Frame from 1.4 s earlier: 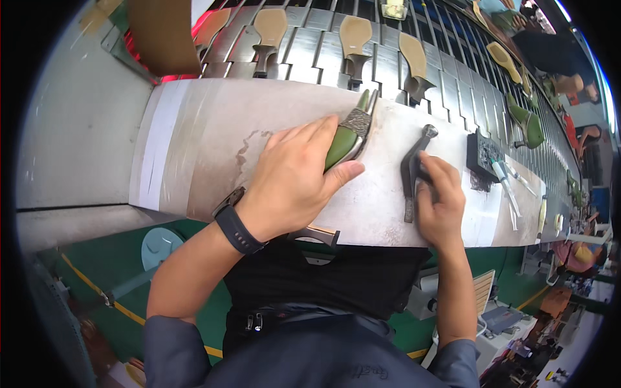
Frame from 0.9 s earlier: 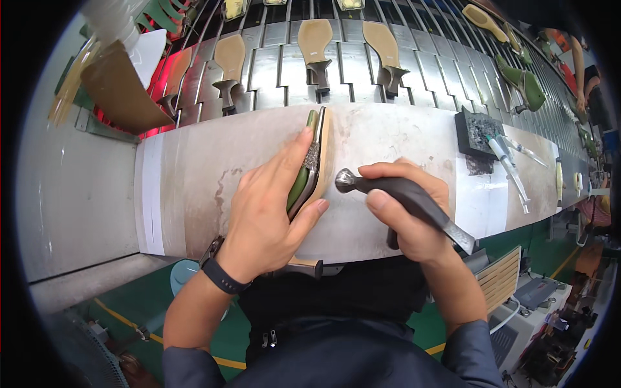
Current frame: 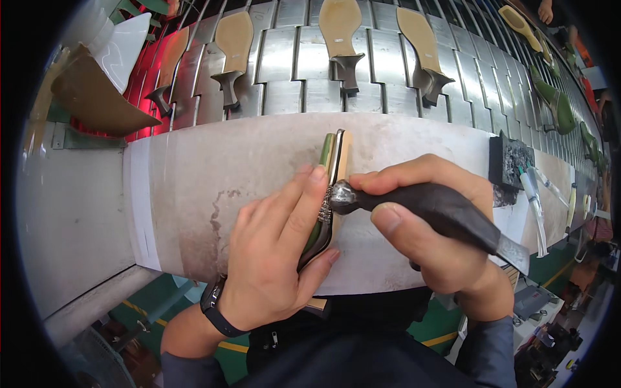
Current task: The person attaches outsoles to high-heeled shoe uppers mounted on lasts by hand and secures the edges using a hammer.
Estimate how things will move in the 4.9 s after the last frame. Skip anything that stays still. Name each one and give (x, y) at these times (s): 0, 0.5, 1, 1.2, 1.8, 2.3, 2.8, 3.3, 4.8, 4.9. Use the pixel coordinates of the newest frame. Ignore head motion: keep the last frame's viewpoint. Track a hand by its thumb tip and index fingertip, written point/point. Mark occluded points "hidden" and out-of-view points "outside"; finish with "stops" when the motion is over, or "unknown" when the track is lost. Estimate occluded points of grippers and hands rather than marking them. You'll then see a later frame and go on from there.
metallic high-heeled shoe on green last: (312, 231) (311, 230) (305, 227) (298, 233) (284, 238) (277, 240) (199, 336) (253, 350) (247, 240) (247, 242)
black cobbler's hammer: (432, 211) (428, 177) (353, 317) (340, 325) (327, 327) (322, 327) (423, 246) outside (328, 341) (319, 355)
left hand: (322, 251)/(319, 166) (318, 247)/(311, 163) (322, 251)/(315, 165) (321, 250)/(297, 161) (282, 242)/(279, 189) (284, 242)/(269, 186) (296, 361)/(74, 222) (348, 357)/outside (290, 287)/(269, 283) (288, 289)/(269, 285)
right hand: (382, 209)/(372, 181) (364, 177)/(357, 155) (317, 297)/(327, 270) (303, 299)/(310, 275) (302, 311)/(301, 290) (292, 303)/(287, 291) (401, 228)/(388, 212) outside (300, 335)/(291, 314) (295, 346)/(289, 328)

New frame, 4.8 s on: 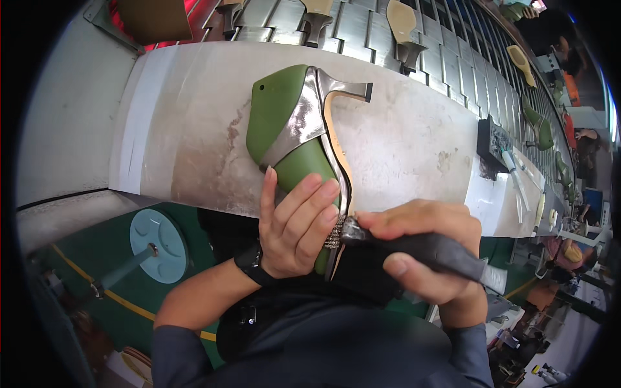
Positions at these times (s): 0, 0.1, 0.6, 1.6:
metallic high-heeled shoe on green last: (306, 155) (305, 157) (304, 154) (313, 173)
black cobbler's hammer: (427, 250) (411, 276) (442, 273) (391, 112)
left hand: (339, 221)/(330, 205) (337, 222)/(331, 206) (348, 230)/(325, 207) (342, 250)/(345, 236)
right hand: (382, 258)/(381, 226) (369, 278)/(373, 248) (396, 290)/(399, 245) (363, 117)/(354, 107)

